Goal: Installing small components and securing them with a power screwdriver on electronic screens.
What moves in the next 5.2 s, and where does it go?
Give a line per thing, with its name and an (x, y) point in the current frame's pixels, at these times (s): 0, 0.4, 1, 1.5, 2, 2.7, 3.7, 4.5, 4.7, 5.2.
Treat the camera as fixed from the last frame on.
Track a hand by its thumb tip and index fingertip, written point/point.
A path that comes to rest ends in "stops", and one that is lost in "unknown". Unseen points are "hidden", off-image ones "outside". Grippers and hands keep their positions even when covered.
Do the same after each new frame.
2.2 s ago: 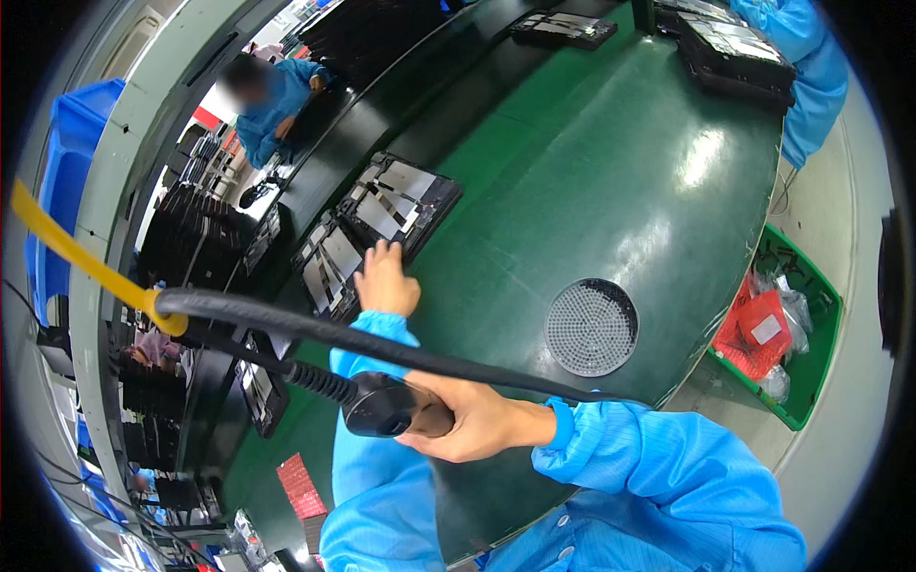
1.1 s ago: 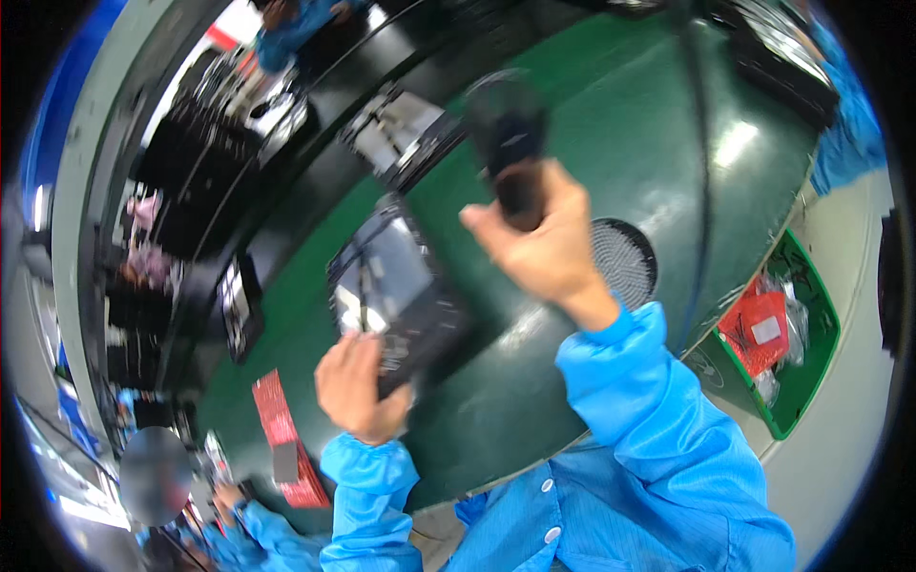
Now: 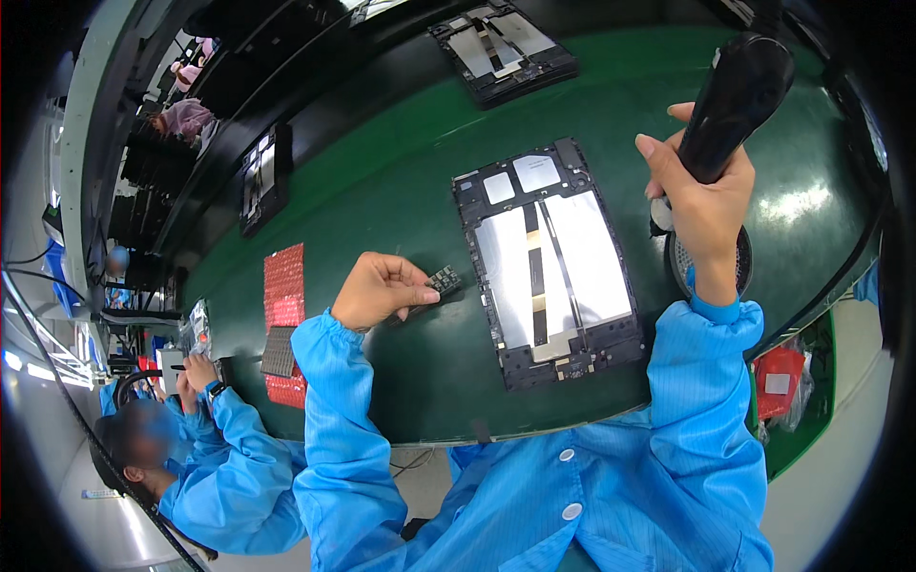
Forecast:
black power screwdriver: (723, 122) (722, 123) (804, 150) (782, 142) (774, 134) (807, 168) (532, 114) (521, 124) (525, 130) (675, 125)
left hand: (436, 291)/(428, 288) (438, 297)/(426, 291) (549, 281)/(547, 277) (450, 293)/(447, 282) (463, 302)/(462, 296) (482, 282)/(480, 275) (516, 242)/(514, 242) (518, 241)/(515, 241) (517, 240)/(514, 240) (524, 239)/(511, 234)
right hand: (647, 138)/(669, 114) (640, 141)/(666, 116) (736, 148)/(754, 131) (720, 146)/(739, 128) (710, 144)/(732, 129) (748, 144)/(769, 114) (453, 186)/(466, 137) (448, 194)/(463, 152) (449, 208)/(456, 165) (570, 153)/(592, 94)

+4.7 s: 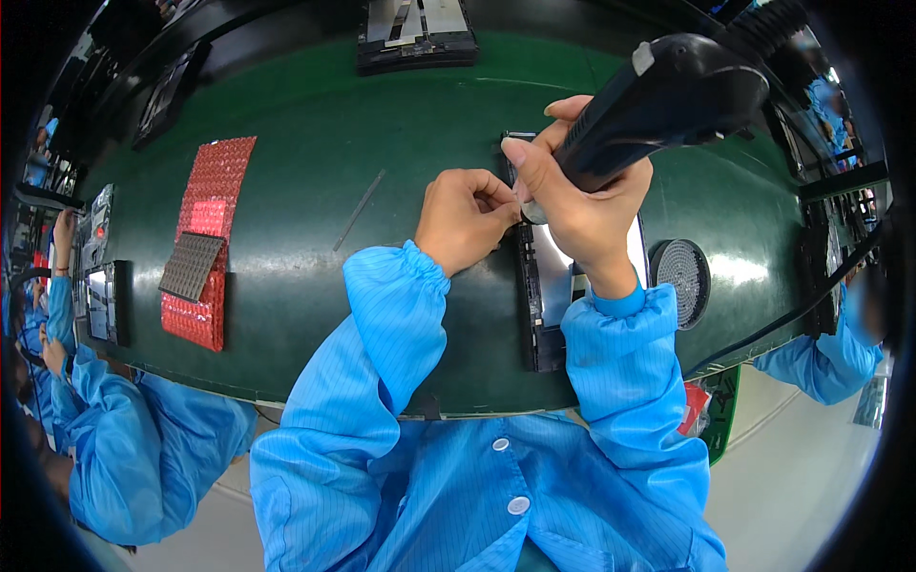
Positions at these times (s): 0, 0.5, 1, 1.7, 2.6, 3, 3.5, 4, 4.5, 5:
black power screwdriver: (637, 117) (744, 181) (783, 227) (765, 207) (634, 93) (631, 96) (629, 100) (748, 149) (685, 203) (690, 203)
tablet screen assembly: (561, 257) (561, 257) (561, 257) (561, 257) (561, 257) (561, 257) (561, 257) (578, 240) (509, 20) (550, 28)
thin clear film strip: (361, 209) (361, 209) (361, 209) (361, 209) (361, 209) (361, 209) (361, 209) (361, 209) (364, 198) (367, 187)
left hand: (514, 209)/(510, 208) (526, 210)/(509, 202) (509, 231)/(496, 191) (497, 227)/(482, 196) (509, 219)/(510, 201) (512, 221)/(511, 203) (509, 222)/(508, 207) (557, 363)/(574, 336) (442, 92)/(434, 64) (346, 206)/(351, 165)
right hand: (514, 147)/(545, 110) (659, 156)/(689, 123) (737, 200)/(756, 194) (716, 186)/(733, 182) (524, 120)/(554, 86) (521, 126)/(548, 95) (514, 136)/(543, 97) (670, 135)/(677, 79) (700, 225)/(657, 154) (697, 231)/(649, 169)

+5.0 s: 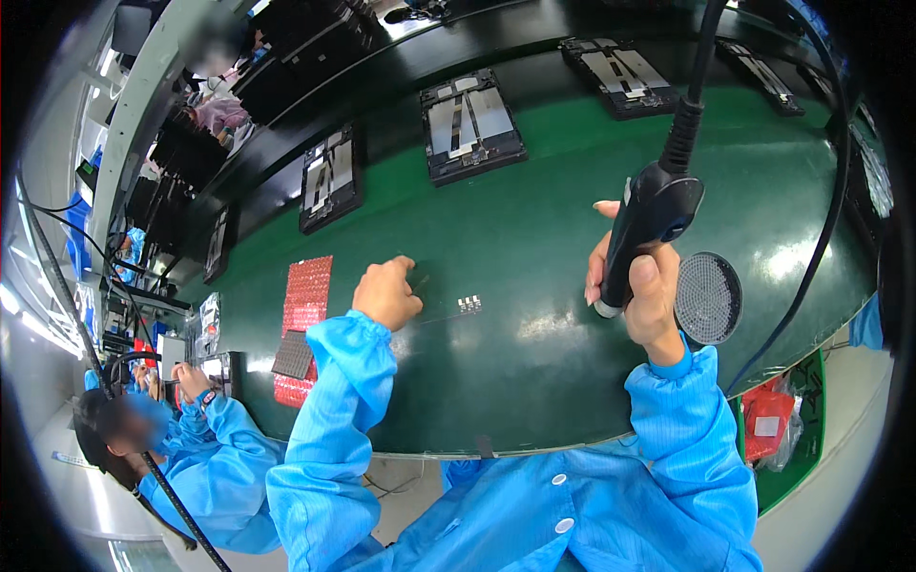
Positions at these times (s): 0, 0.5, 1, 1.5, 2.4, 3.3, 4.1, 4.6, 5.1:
black power screwdriver: (641, 232) (650, 242) (567, 190) (608, 209) (626, 233) (640, 231) (625, 227) (642, 231) (585, 231)
tablet screen assembly: (618, 76) (618, 76) (618, 76) (618, 76) (618, 76) (618, 76) (618, 76) (618, 76) (511, 95)
strip of small circuit components: (469, 303) (469, 303) (469, 303) (469, 303) (455, 319) (462, 321) (553, 276) (522, 295) (493, 313)
left hand: (410, 301)/(409, 269) (506, 335)/(522, 320) (770, 466)/(804, 441) (445, 336)/(446, 318) (460, 324)/(453, 316) (401, 195)/(397, 199) (552, 284)/(545, 252) (562, 253)/(563, 201) (478, 154)/(489, 110)
right hand: (643, 258)/(603, 214) (634, 261)/(611, 237) (566, 236)/(567, 217) (561, 251)/(569, 225) (592, 256)/(580, 216) (605, 252)/(599, 216) (571, 279)/(579, 227) (591, 256)/(609, 219) (573, 266)/(606, 193)

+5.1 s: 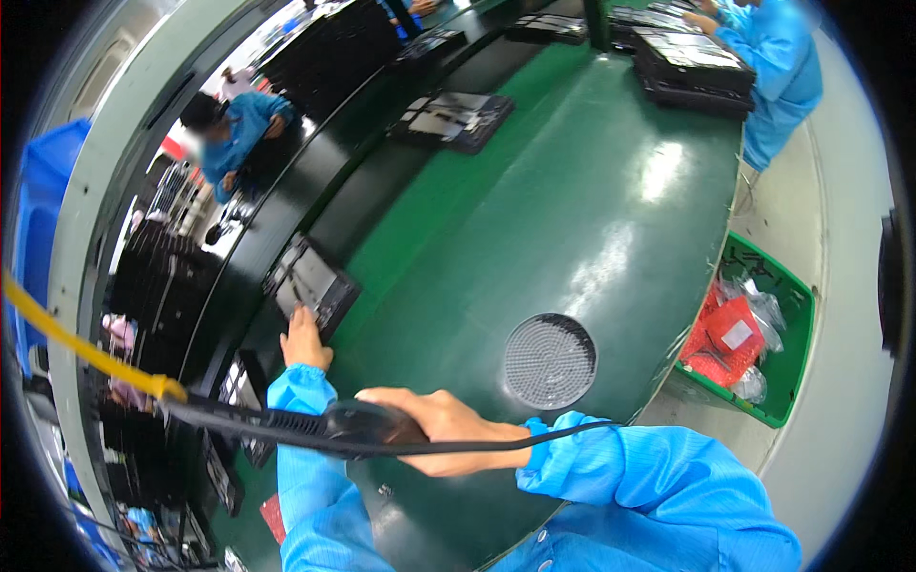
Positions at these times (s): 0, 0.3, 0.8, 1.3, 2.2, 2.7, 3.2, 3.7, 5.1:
black power screwdriver: (372, 426) (376, 402) (414, 364) (535, 257) (521, 247) (484, 347) (338, 405) (332, 406) (531, 280)
tablet screen assembly: (311, 286) (302, 280) (384, 404) (465, 436) stops
left hand: (321, 351)/(305, 309) (300, 334)/(287, 310) (404, 467)/(390, 432) (521, 515)/(502, 497) (403, 494)/(395, 485) (412, 468)/(409, 462) (411, 440)/(409, 439) (411, 440)/(411, 439) (391, 491)/(375, 485)
right hand: (387, 451)/(365, 389) (386, 429)/(377, 369) (401, 413)/(428, 368) (476, 317)/(491, 276) (472, 313)/(486, 274) (432, 387)/(435, 334) (335, 457)/(317, 422) (328, 452)/(317, 421) (469, 345)/(474, 298)

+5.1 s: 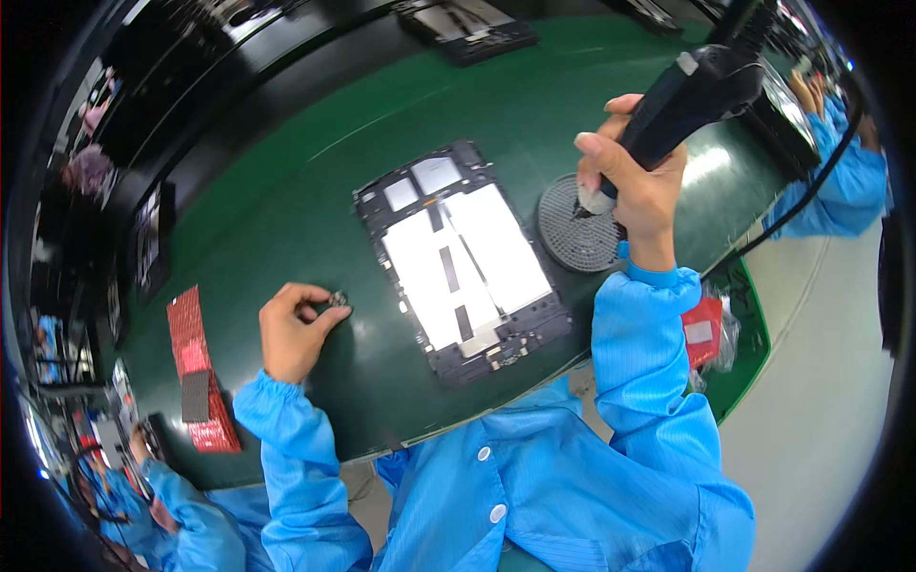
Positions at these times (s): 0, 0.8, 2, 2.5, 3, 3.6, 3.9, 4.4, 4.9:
black power screwdriver: (673, 114) (636, 136) (355, 115) (355, 121) (357, 128) (511, 83) (590, 128) (520, 156) (493, 176)
tablet screen assembly: (461, 260) (461, 260) (461, 260) (461, 260) (461, 260) (451, 255) (340, 236) (270, 116) (259, 115)
tablet screen assembly: (465, 26) (465, 26) (465, 26) (465, 26) (465, 26) (465, 26) (465, 26) (465, 26) (357, 77)
strip of small circuit components: (338, 299) (331, 307) hidden hidden (308, 294) stops
left hand: (339, 312)/(323, 298) (329, 318)/(320, 314) (340, 288)/(337, 282) (314, 285)/(316, 277) (339, 301)/(342, 281) (483, 367)/(472, 337) (400, 325)/(380, 295) (272, 181)/(258, 178) (329, 142)/(333, 122)
right hand: (579, 140)/(601, 104) (551, 173)/(576, 136) (303, 199)/(310, 152) (305, 207)/(312, 163) (307, 217)/(310, 171) (417, 126)/(439, 66) (493, 166)/(517, 117) (457, 217)/(467, 170) (449, 235)/(462, 182)

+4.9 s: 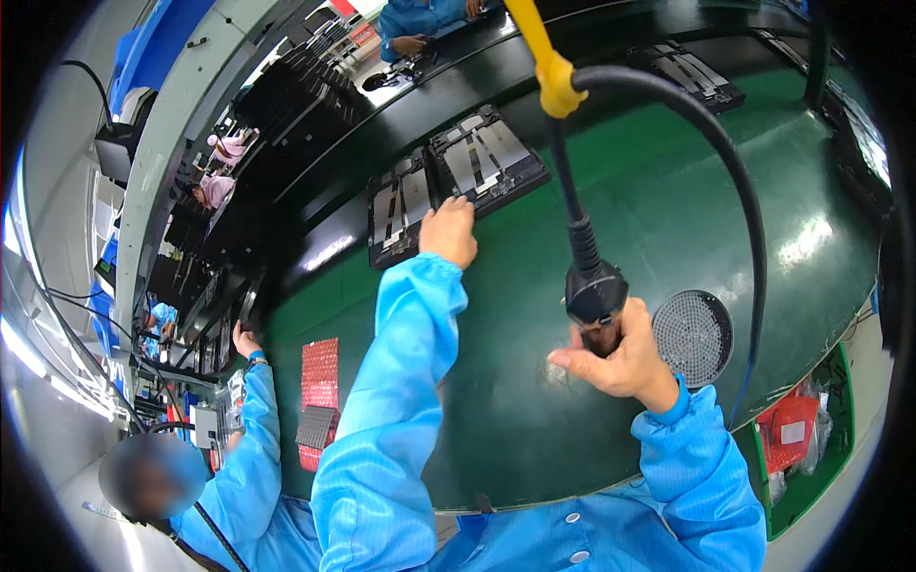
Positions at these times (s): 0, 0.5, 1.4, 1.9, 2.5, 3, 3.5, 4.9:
black power screwdriver: (595, 305) (569, 315) (773, 218) (747, 212) (734, 212) (669, 289) (501, 272) (607, 263)
tablet screen assembly: (487, 157) (460, 152) (565, 371) (574, 362) (565, 372) stops
left hand: (462, 233)/(465, 213) (451, 200)/(447, 180) (553, 475)/(552, 454) (545, 451)/(554, 442) (477, 407)/(473, 398) (506, 358)/(506, 354) (514, 350)/(509, 348) (520, 348)/(516, 351)
right hand: (552, 357)/(569, 307) (535, 366)/(554, 310) (701, 233)/(721, 213) (678, 240)/(699, 217) (673, 239)/(694, 217) (573, 315)/(599, 264) (445, 331)/(451, 294) (513, 299)/(531, 241)

